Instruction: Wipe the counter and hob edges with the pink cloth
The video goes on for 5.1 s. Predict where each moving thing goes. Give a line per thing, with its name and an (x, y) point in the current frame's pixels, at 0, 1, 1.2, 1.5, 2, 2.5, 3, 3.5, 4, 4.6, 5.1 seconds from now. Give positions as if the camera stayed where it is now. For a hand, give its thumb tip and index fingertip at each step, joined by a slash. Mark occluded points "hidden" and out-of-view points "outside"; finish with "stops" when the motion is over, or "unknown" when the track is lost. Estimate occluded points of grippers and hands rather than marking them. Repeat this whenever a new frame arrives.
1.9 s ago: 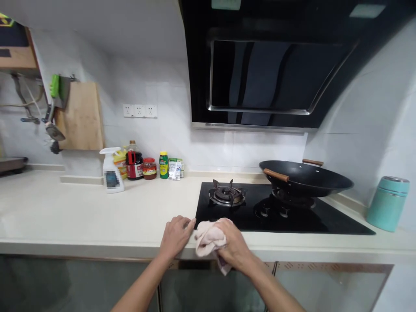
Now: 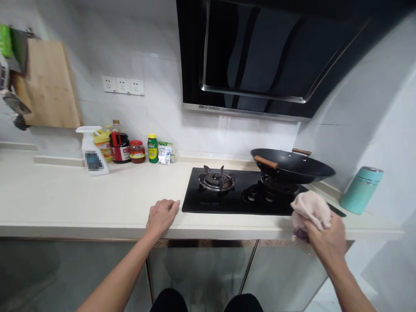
pink cloth with purple stripe: hidden (210, 226) (179, 229) (196, 233) (228, 238) (211, 237) (128, 237) (141, 213) (151, 207) (169, 217) (121, 206)
left hand: (178, 202)/(177, 210) (181, 203)/(179, 209) (177, 205)/(178, 200) (193, 252)/(199, 213) (235, 246)/(235, 217) (204, 249)/(205, 222) (122, 229)/(127, 219) (141, 205)/(143, 190) (158, 201)/(154, 198) (176, 211)/(172, 207) (133, 197)/(123, 196)

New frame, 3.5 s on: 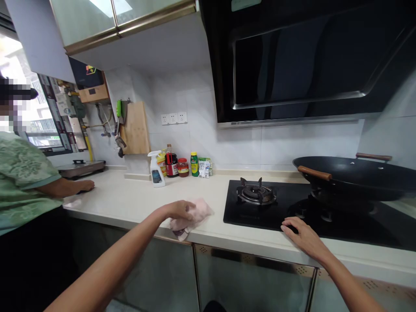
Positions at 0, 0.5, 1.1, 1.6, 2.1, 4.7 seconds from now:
pink cloth with purple stripe: (192, 217) (198, 213) (213, 223) (176, 210) (215, 217) (184, 202)
left hand: (191, 210)/(192, 198) (203, 208)/(199, 206) (219, 218)/(215, 214) (184, 203)/(177, 202) (221, 218)/(217, 214) (193, 197)/(184, 198)

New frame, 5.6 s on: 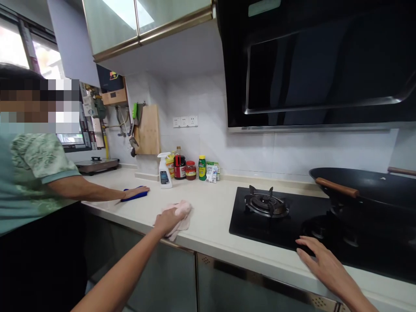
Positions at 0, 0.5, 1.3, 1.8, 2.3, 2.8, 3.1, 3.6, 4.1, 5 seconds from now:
pink cloth with purple stripe: (179, 218) (177, 222) (205, 240) (172, 228) (254, 255) (215, 243) (216, 236) (226, 241) (224, 246) (251, 256)
left hand: (186, 211)/(179, 211) (186, 216)/(177, 218) (201, 254)/(200, 238) (175, 237)/(169, 225) (263, 285)/(258, 261) (211, 245)/(209, 232) (219, 224)/(215, 222) (231, 234)/(226, 230) (223, 239)/(219, 232) (253, 265)/(248, 251)

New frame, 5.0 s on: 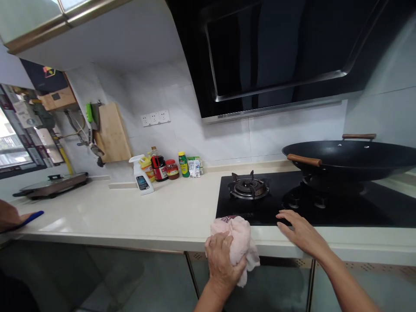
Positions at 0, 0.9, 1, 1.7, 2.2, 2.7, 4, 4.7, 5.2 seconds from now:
pink cloth with purple stripe: (237, 244) (192, 241) (207, 242) (205, 243) (209, 235) (209, 228) hidden (208, 226) (210, 208)
left hand: (240, 252)/(234, 240) (195, 245)/(187, 234) (208, 248)/(201, 236) (203, 231)/(201, 228) (214, 222)/(210, 219) (216, 210)/(211, 207) unknown

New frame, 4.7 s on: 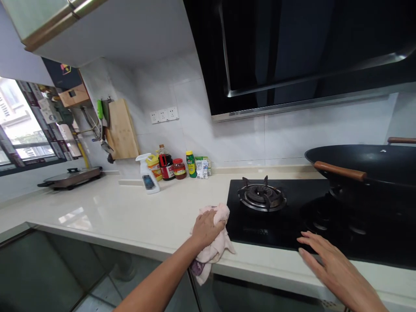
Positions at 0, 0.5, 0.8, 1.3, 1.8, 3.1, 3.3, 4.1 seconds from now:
pink cloth with purple stripe: (213, 237) (217, 215) (208, 211) (197, 228) (201, 231) (198, 239) (187, 228) (220, 207)
left hand: (222, 222)/(217, 213) (224, 200)/(220, 199) (213, 197)/(209, 196) (203, 213)/(200, 209) (206, 216)/(202, 209) (204, 226)/(201, 216) (194, 213)/(192, 208) (226, 194)/(221, 193)

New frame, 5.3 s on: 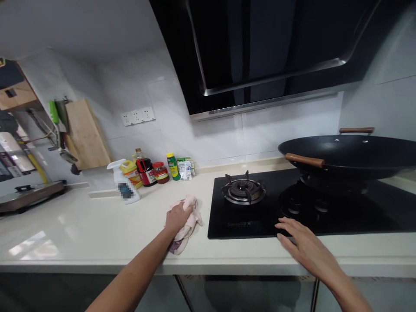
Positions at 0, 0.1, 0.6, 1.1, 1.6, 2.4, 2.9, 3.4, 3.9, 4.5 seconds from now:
pink cloth with purple stripe: (186, 222) (187, 221) (194, 240) (207, 252) (252, 251) (238, 253) (227, 246) (226, 242) (225, 237) (227, 214)
left hand: (190, 207)/(187, 204) (190, 207)/(186, 203) (197, 226)/(192, 217) (210, 235)/(201, 224) (262, 237)/(245, 217) (196, 242)/(195, 234) (196, 241)/(195, 234) (196, 242)/(196, 234) (199, 241)/(197, 230) (199, 242)/(198, 232)
right hand: (279, 235)/(275, 228) (279, 235)/(275, 227) (278, 235)/(274, 227) (278, 234)/(272, 226) (278, 234)/(272, 226) (234, 248)/(233, 228) (225, 226)/(221, 223) unknown

